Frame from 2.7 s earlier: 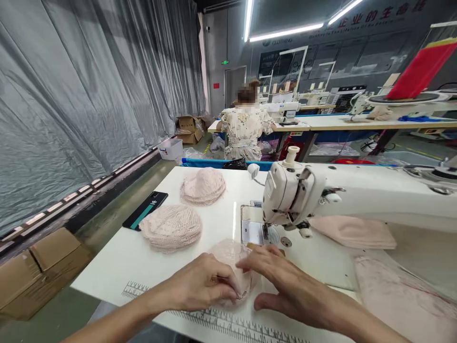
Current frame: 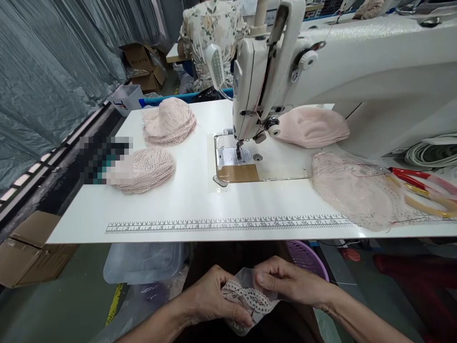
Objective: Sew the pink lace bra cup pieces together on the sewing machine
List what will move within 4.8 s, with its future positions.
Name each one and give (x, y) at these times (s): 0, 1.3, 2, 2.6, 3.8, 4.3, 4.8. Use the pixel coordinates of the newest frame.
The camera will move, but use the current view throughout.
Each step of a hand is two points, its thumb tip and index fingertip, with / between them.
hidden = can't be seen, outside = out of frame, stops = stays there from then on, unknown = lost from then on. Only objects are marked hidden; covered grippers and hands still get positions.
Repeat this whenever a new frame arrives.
pink lace bra cup piece: (248, 301) (234, 277) (240, 289) (246, 295) (250, 298) (244, 295) (253, 291)
left hand: (256, 330)/(243, 315) (235, 303)/(236, 316) (237, 302)/(238, 310) (239, 288)/(242, 290) (249, 310)/(244, 298) (253, 313)/(248, 299) (252, 305)/(246, 298)
right hand: (257, 277)/(272, 294) (249, 291)/(248, 288) (248, 270)/(245, 279) (259, 283)/(264, 297) (259, 295)/(256, 288) (259, 302)/(253, 308) (315, 292)/(308, 291)

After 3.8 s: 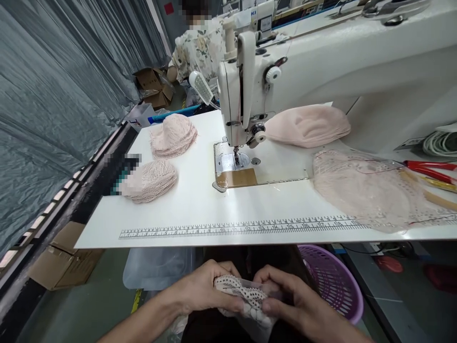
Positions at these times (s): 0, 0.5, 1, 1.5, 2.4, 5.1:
pink lace bra cup piece: (248, 303) (241, 298) (251, 295) (255, 327) (248, 319) (235, 186)
left hand: (246, 314)/(242, 302) (248, 316)/(246, 304) (248, 309)/(245, 302) outside/(228, 314) (237, 326)/(242, 312) (224, 211)/(226, 213)
right hand: (257, 300)/(256, 293) (256, 307)/(249, 312) (323, 300)/(318, 301) outside/(290, 339) (260, 333)/(264, 333) (244, 209)/(236, 214)

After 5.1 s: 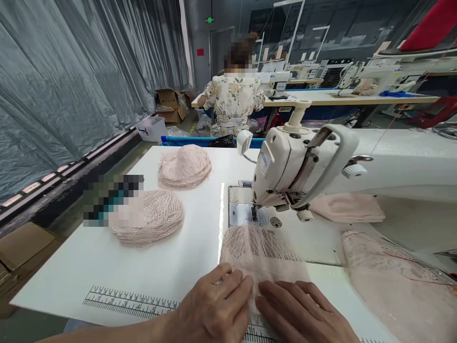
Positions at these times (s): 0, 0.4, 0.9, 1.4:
left hand: (248, 303)/(247, 303) (246, 302)/(245, 305) (232, 301)/(234, 307) (237, 299)/(241, 302)
right hand: (281, 315)/(258, 304) (288, 320)/(257, 304) (284, 336)/(256, 302) (277, 325)/(255, 298)

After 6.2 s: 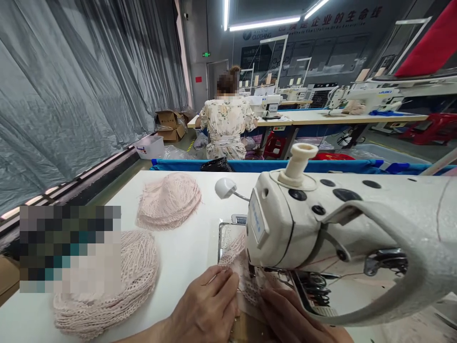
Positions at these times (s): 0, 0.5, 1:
pink lace bra cup piece: (245, 274) (244, 274) (242, 264)
left hand: (236, 297)/(241, 293) (238, 306)/(244, 298) (234, 291)/(240, 283)

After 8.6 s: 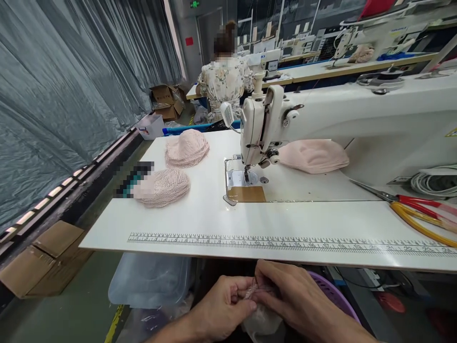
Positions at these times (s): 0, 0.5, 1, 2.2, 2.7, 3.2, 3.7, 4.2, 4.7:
pink lace bra cup piece: (258, 307) (255, 302) (251, 307) (243, 312) (238, 306) (240, 305) (239, 306) (237, 299) (240, 303)
pink lace bra cup piece: (264, 318) (260, 316) (257, 319) (249, 317) (243, 313) (247, 311) (246, 312) (244, 307) (246, 312)
left hand: (273, 305)/(280, 298) (270, 299)/(276, 299) (261, 312)/(265, 302) (242, 307)/(244, 297) (239, 299)/(244, 286) (238, 305)/(236, 299) (237, 297)/(237, 300) (235, 290)/(234, 296) (236, 299)/(235, 298)
right hand: (260, 290)/(265, 296) (260, 286)/(265, 294) (257, 284)/(266, 296) (257, 322)/(241, 277) (254, 315)/(249, 299) (251, 307)/(261, 306) (239, 286)/(248, 301) (243, 283)/(246, 298) (246, 284)/(250, 300)

